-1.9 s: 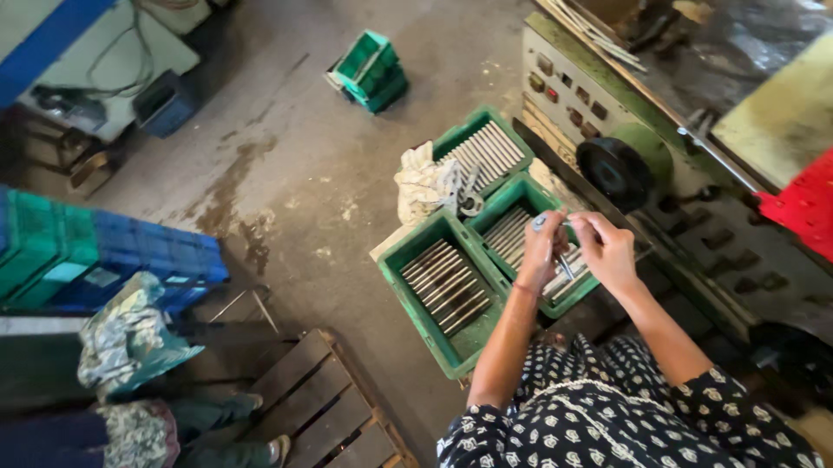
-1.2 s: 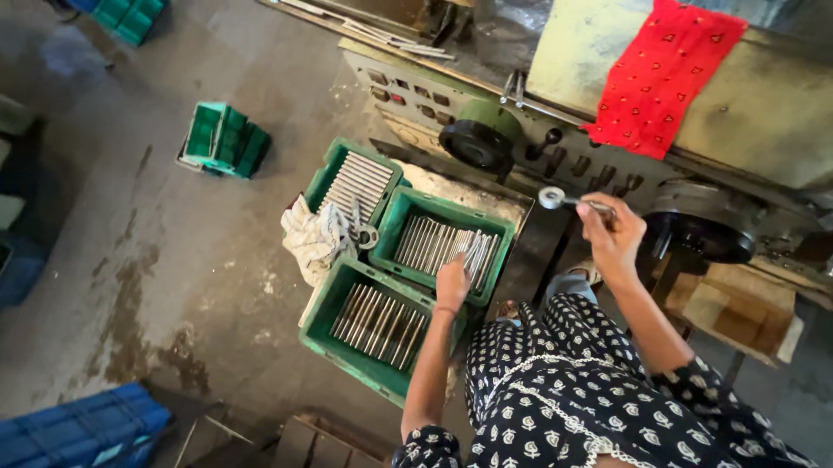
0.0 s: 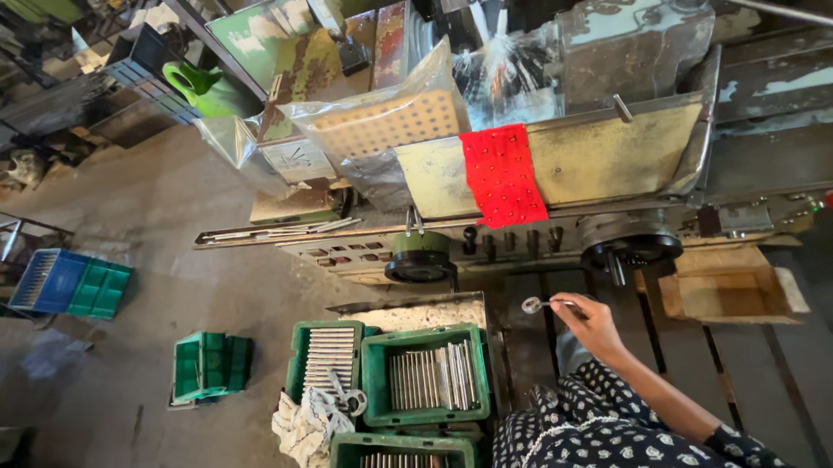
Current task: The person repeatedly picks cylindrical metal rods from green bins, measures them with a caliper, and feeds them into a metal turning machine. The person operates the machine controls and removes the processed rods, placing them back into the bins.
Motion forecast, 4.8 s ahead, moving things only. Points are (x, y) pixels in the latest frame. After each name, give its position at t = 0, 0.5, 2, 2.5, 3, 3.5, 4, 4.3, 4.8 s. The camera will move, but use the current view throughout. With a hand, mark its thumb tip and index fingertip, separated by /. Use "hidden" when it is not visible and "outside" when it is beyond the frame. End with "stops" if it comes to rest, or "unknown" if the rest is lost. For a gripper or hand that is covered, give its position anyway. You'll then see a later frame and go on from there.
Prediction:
ring-shaped metal lathe dog: (539, 304) (537, 303) (486, 306) (490, 299) (504, 313) (490, 300) (512, 234) (552, 139) hidden
cylindrical steel rod: hidden hidden (480, 313) (485, 335) (502, 343) (493, 331) (508, 268) (547, 182) (510, 70)
long steel tailstock lever: (784, 9) (784, 9) (784, 9) (784, 9) (784, 9) (784, 9) (784, 9) (784, 9) outside
left hand: (417, 401)/(428, 402) (415, 397)/(423, 396) (495, 305)/(478, 296) (495, 296)/(493, 300) (513, 305)/(507, 309) (496, 293)/(489, 295) (523, 225)/(516, 233) (556, 133)/(554, 140) (493, 34)/(494, 44)
right hand: (556, 307)/(554, 299) (554, 307)/(552, 300) (521, 288)/(510, 300) (510, 308)/(513, 293) (530, 317)/(530, 305) (526, 327)/(532, 330) (547, 253)/(561, 261) (584, 151)/(604, 163) outside

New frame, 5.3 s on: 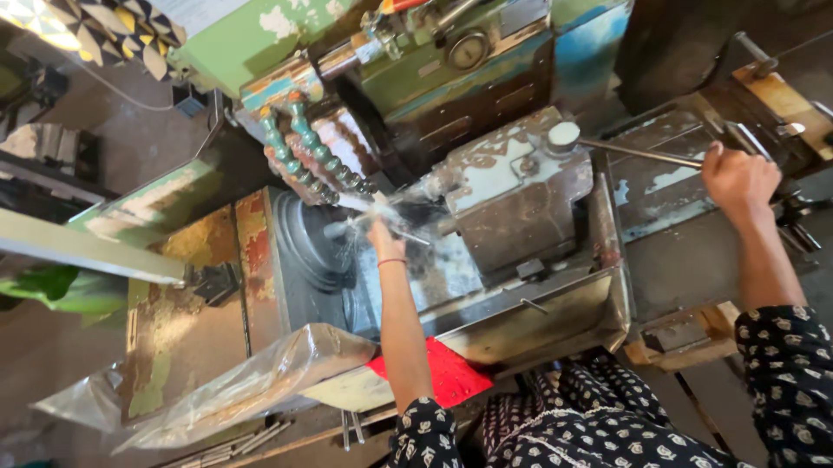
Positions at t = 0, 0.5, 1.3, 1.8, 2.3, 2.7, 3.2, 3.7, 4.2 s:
ring-shaped metal lathe dog: hidden hidden (360, 219) (357, 229) (352, 236) (356, 228) (339, 228) (354, 241) hidden
ring-shaped metal lathe dog: hidden hidden hidden (365, 217) (357, 246) (362, 242) (363, 317) (365, 428) outside
cylindrical steel rod: (409, 237) (406, 237) (397, 223) (385, 223) (381, 221) (384, 214) (380, 214) (383, 225) hidden
cylindrical steel rod: hidden hidden hidden (393, 212) (378, 232) (379, 229) (384, 314) (392, 440) outside
long steel tailstock lever: (653, 156) (658, 157) (655, 160) (658, 158) (657, 158) (657, 166) (678, 167) (678, 167) hidden
left hand: (376, 208)/(381, 211) (377, 211)/(377, 211) (384, 204)/(371, 203) (382, 212)/(365, 211) (371, 220)/(357, 224) (366, 220)/(357, 220) (345, 207)/(348, 218) (378, 413)/(378, 424) outside
right hand: (715, 147)/(725, 169) (726, 152)/(728, 167) (729, 147)/(733, 159) (733, 145)/(730, 159) (732, 144)/(732, 157) (731, 170)/(736, 187) (755, 286)/(758, 290) (710, 342)/(702, 339) outside

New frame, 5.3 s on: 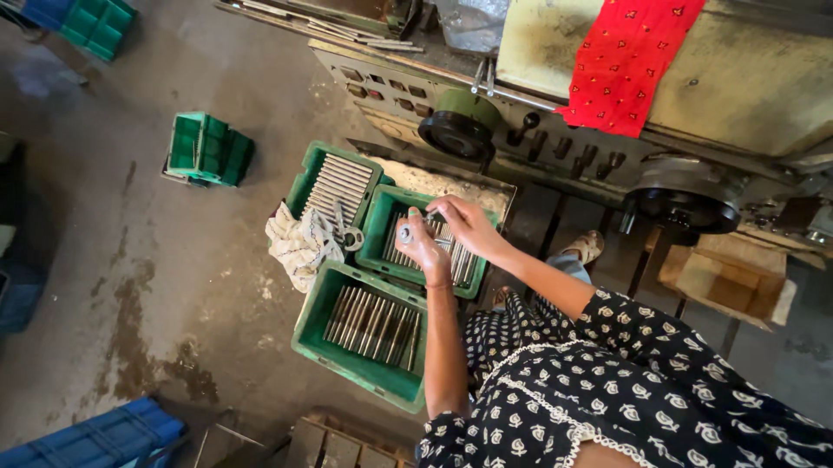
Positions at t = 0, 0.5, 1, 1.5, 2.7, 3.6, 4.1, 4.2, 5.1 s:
ring-shaped metal lathe dog: (411, 231) (421, 235) (419, 196) (533, 206) (546, 212) (519, 201) (530, 200) (531, 201) (541, 217)
cylindrical steel rod: (431, 239) (418, 240) (434, 226) (448, 248) hidden hidden hidden hidden hidden
cylindrical steel rod: hidden hidden hidden hidden (417, 266) (509, 208) (513, 226) (511, 227) (530, 221)
left hand: (413, 211)/(424, 231) (433, 215)/(416, 236) (437, 218)/(438, 222) (450, 250)/(450, 253) (413, 242)/(422, 242) (533, 209)/(523, 194) (531, 194)/(528, 198) (533, 198)/(530, 203) (561, 216)/(549, 212)
right hand: (440, 207)/(430, 211) (447, 206)/(439, 220) (445, 191)/(440, 186) (558, 214)/(556, 206) (563, 221)/(562, 210) (566, 192)/(553, 215) (554, 217)/(557, 203) (550, 223)/(556, 209) (570, 240)/(579, 229)

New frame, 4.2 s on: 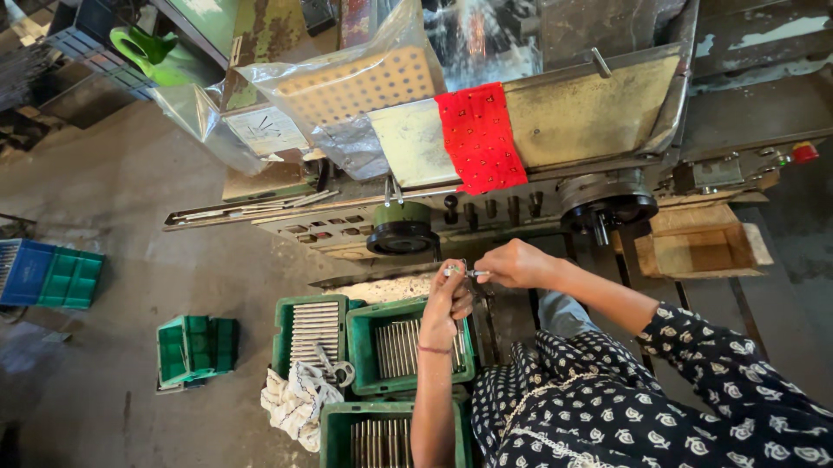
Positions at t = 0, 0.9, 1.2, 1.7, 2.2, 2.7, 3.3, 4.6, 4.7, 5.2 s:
ring-shaped metal lathe dog: (459, 272) (467, 282) (464, 270) (465, 278) (415, 349) (381, 297) hidden hidden hidden hidden
cylindrical steel rod: (456, 299) (460, 288) (464, 301) (469, 312) (433, 358) (396, 304) (484, 83) (481, 36) stops
left hand: (460, 269)/(460, 273) (480, 274)/(470, 275) (469, 263)/(462, 263) (474, 266)/(466, 271) (397, 332)/(406, 341) (364, 283)/(374, 295) (473, 33)/(472, 38) outside/(447, 2) (454, 4)/(450, 8) outside
right hand: (482, 282)/(481, 269) (498, 289)/(500, 277) (503, 302)/(509, 303) (505, 292)/(514, 293) (562, 292)/(575, 294) (743, 205)/(739, 223) outside outside stops

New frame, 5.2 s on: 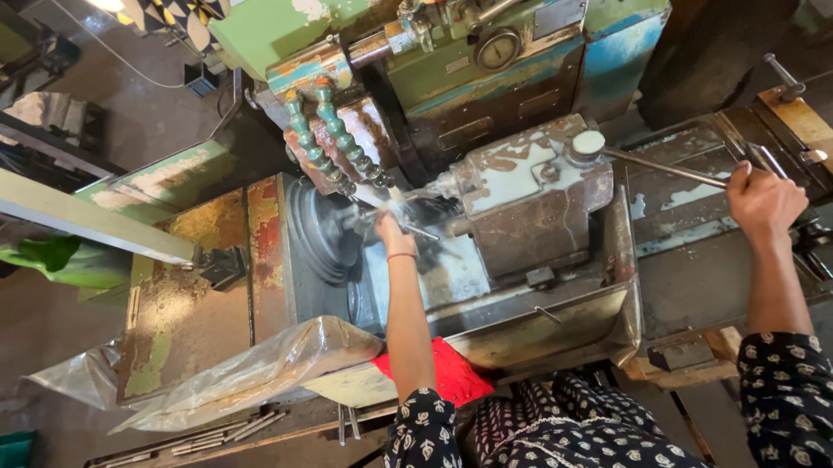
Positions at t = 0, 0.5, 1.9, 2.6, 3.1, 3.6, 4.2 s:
ring-shaped metal lathe dog: hidden (365, 213) (365, 234) (370, 263) outside outside outside
ring-shaped metal lathe dog: hidden (391, 209) (361, 220) (352, 223) (352, 223) hidden hidden
cylindrical steel rod: hidden (397, 213) (387, 226) (398, 281) outside outside outside
cylindrical steel rod: (416, 230) (415, 221) (389, 211) (387, 211) (387, 211) hidden hidden
small metal wrench: (548, 315) (548, 315) (548, 315) (548, 315) (546, 301) (456, 399) outside
long steel tailstock lever: (677, 170) (676, 168) (667, 177) (667, 199) (667, 199) hidden hidden
left hand: (387, 203)/(386, 198) (389, 203)/(383, 203) (383, 209)/(364, 213) (394, 257)/(388, 267) (367, 466)/outside outside outside
right hand: (747, 169)/(748, 186) (743, 170)/(748, 188) (737, 181)/(743, 197) (697, 341)/(694, 352) (550, 306)/(572, 297) (457, 406)/(442, 396) outside

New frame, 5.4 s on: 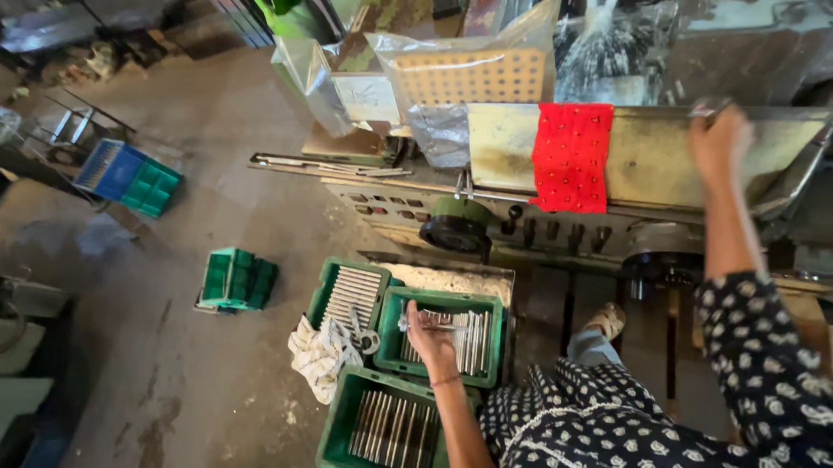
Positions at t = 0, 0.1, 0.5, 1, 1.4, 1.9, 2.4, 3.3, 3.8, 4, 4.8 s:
ring-shaped metal lathe dog: (407, 321) (412, 318) (437, 290) (448, 304) (442, 303) (440, 306) (426, 296) (578, 269) (576, 276) (570, 279) (553, 284)
cylindrical steel rod: (437, 326) (438, 332) (438, 298) (446, 312) (439, 309) (437, 312) (442, 325) hidden hidden hidden hidden
small metal wrench: (709, 110) (732, 108) (720, 114) (706, 120) stops
left hand: (412, 308)/(419, 318) (423, 303)/(427, 311) (449, 284)/(444, 286) (459, 289)/(456, 300) (446, 284)/(448, 303) (445, 288)/(447, 303) (426, 290)/(431, 295) (472, 361)/(468, 365) (430, 422)/(430, 399) (430, 410)/(431, 398) (411, 389)/(407, 385)
right hand: (700, 107)/(711, 114) (727, 102)/(741, 111) (677, 128)/(682, 126) (480, 280)/(479, 293) (467, 272)/(460, 280) (465, 280)/(456, 286) (439, 295)/(437, 282) (596, 279)/(598, 273) (590, 283)/(592, 277) (584, 287)/(585, 281) (569, 290)/(569, 283)

